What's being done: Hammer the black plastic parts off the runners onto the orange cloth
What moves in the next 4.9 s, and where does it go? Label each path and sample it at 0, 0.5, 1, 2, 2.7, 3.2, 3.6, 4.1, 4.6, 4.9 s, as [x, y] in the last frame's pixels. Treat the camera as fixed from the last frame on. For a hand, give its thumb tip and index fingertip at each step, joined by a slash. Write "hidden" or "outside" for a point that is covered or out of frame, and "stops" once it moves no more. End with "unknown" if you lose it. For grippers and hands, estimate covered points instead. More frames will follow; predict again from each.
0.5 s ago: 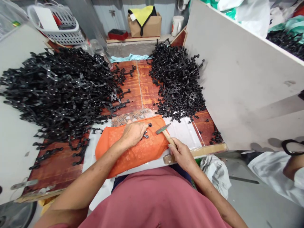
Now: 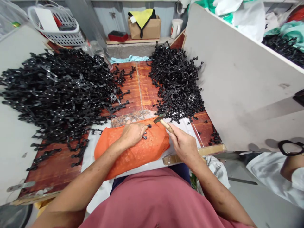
wooden-handled hammer: [169, 129] [164, 129] [169, 128] [168, 135] [167, 126] [166, 130] [170, 133] [179, 142] [175, 137] [179, 144]
black plastic runner: [145, 132] [145, 133] [145, 131] [145, 132] [146, 132] [146, 134] [138, 126] [133, 84] stops
left hand: [147, 126]/[144, 133] [146, 126]/[143, 134] [145, 125]/[143, 133] [146, 126]/[142, 134] [146, 126]/[144, 134] [147, 127]/[143, 135] [139, 118]/[136, 126] [135, 136]/[139, 129] [135, 139]/[138, 128] [134, 139]/[138, 129]
right hand: [171, 134]/[168, 123] [167, 134]/[163, 123] [169, 132]/[167, 120] [169, 138]/[166, 128] [167, 132]/[164, 119] [165, 133]/[162, 121] [168, 132]/[165, 122] [147, 139]/[141, 134] [181, 144]/[177, 144] [185, 130]/[200, 118]

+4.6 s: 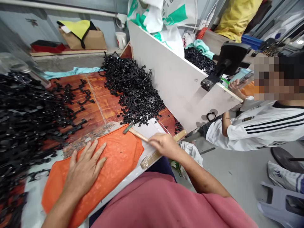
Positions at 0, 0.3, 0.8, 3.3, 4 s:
handful of small black plastic parts: hidden hidden hidden [93, 160] [87, 164]
left hand: [103, 158]/[105, 145] [102, 158]/[105, 145] [139, 128]/[140, 126] [75, 166]/[81, 158] [128, 142]/[125, 131]
right hand: [151, 142]/[148, 143] [154, 128]/[163, 114] [144, 112]/[153, 102] unknown

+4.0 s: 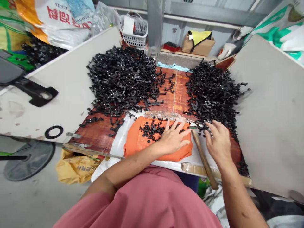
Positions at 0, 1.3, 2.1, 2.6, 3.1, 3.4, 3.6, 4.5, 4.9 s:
handful of small black plastic parts: [153, 130] [160, 131] [160, 131] [155, 133] [158, 132] [156, 132] [159, 131] [165, 131] [165, 130]
left hand: [187, 140]/[189, 129] [140, 145]/[141, 143] [144, 139]/[145, 139] [138, 136]/[139, 137] [140, 138]/[141, 139] [147, 142]/[144, 142] [147, 142]/[145, 145] [154, 138]/[153, 139] [153, 135]/[152, 138]
right hand: [205, 131]/[205, 122] [164, 148]/[162, 144] [149, 137]/[148, 138] [153, 135]/[151, 135] [153, 137]/[153, 141] [158, 133]/[156, 135] [163, 143]/[162, 144] [155, 147]/[157, 149] [157, 141]/[159, 144]

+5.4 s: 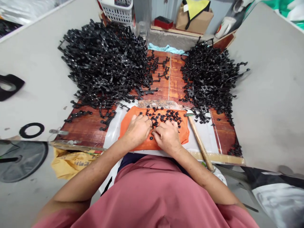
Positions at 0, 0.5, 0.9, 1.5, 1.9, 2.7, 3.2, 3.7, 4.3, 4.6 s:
handful of small black plastic parts: [161, 119] [160, 121] [160, 121] [156, 124] [154, 124] [154, 126] [149, 125] [150, 126] [153, 125] [153, 127]
left hand: [150, 126]/[149, 128] [145, 126]/[143, 127] [150, 127]/[148, 128] [151, 120]/[151, 121] [151, 123]/[149, 126] [145, 121]/[146, 124] [135, 112]/[137, 113] [138, 117]/[137, 118] [129, 124]/[130, 124] [139, 126]/[141, 127]
right hand: [153, 132]/[155, 134] [160, 135]/[158, 134] [162, 128]/[159, 128] [159, 122]/[157, 123] [157, 123]/[158, 127] [149, 119]/[152, 120] [150, 118]/[151, 120] [144, 121]/[145, 122] [139, 121]/[141, 123] [143, 117]/[146, 122]

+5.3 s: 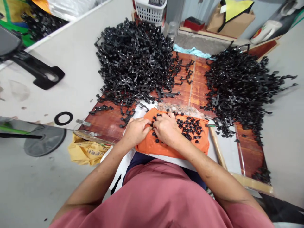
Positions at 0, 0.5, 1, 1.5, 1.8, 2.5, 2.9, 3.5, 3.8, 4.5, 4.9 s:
handful of small black plastic parts: [176, 129] [169, 131] [170, 130] [171, 132] [171, 131] [171, 131] [170, 131] [171, 130] [171, 131] [172, 128] [169, 130]
left hand: [150, 127]/[150, 126] [150, 126]/[150, 126] [151, 116]/[151, 116] [153, 114]/[154, 115] [153, 121]/[153, 122] [154, 113]/[154, 113] [155, 112]/[153, 115] [156, 116]/[154, 118] [156, 121]/[154, 124] [155, 127]/[156, 130] [155, 132]/[155, 134]
right hand: [155, 126]/[156, 129] [162, 117]/[160, 119] [167, 115]/[165, 118] [160, 117]/[161, 119] [160, 113]/[160, 116] [166, 114]/[164, 116] [165, 114]/[165, 117] [165, 114]/[163, 115] [164, 119]/[164, 124] [161, 126]/[160, 129] [172, 121]/[169, 121]

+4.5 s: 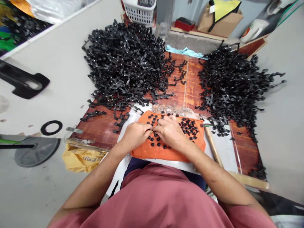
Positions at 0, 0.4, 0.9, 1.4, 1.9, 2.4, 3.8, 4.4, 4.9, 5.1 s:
left hand: [150, 131]/[151, 133] [150, 136]/[150, 138] [155, 131]/[154, 135] [161, 128]/[159, 132] [160, 121]/[158, 123] [161, 118]/[159, 119] [163, 110]/[164, 112] [151, 108]/[152, 109] [153, 115]/[151, 117] [162, 111]/[161, 112]
right hand: [156, 129]/[155, 132] [167, 123]/[164, 124] [169, 125]/[170, 127] [171, 126]/[170, 127] [169, 118]/[169, 121] [167, 116]/[168, 117] [169, 116]/[167, 118] [166, 114]/[165, 117] [169, 117]/[169, 119] [170, 115]/[169, 118]

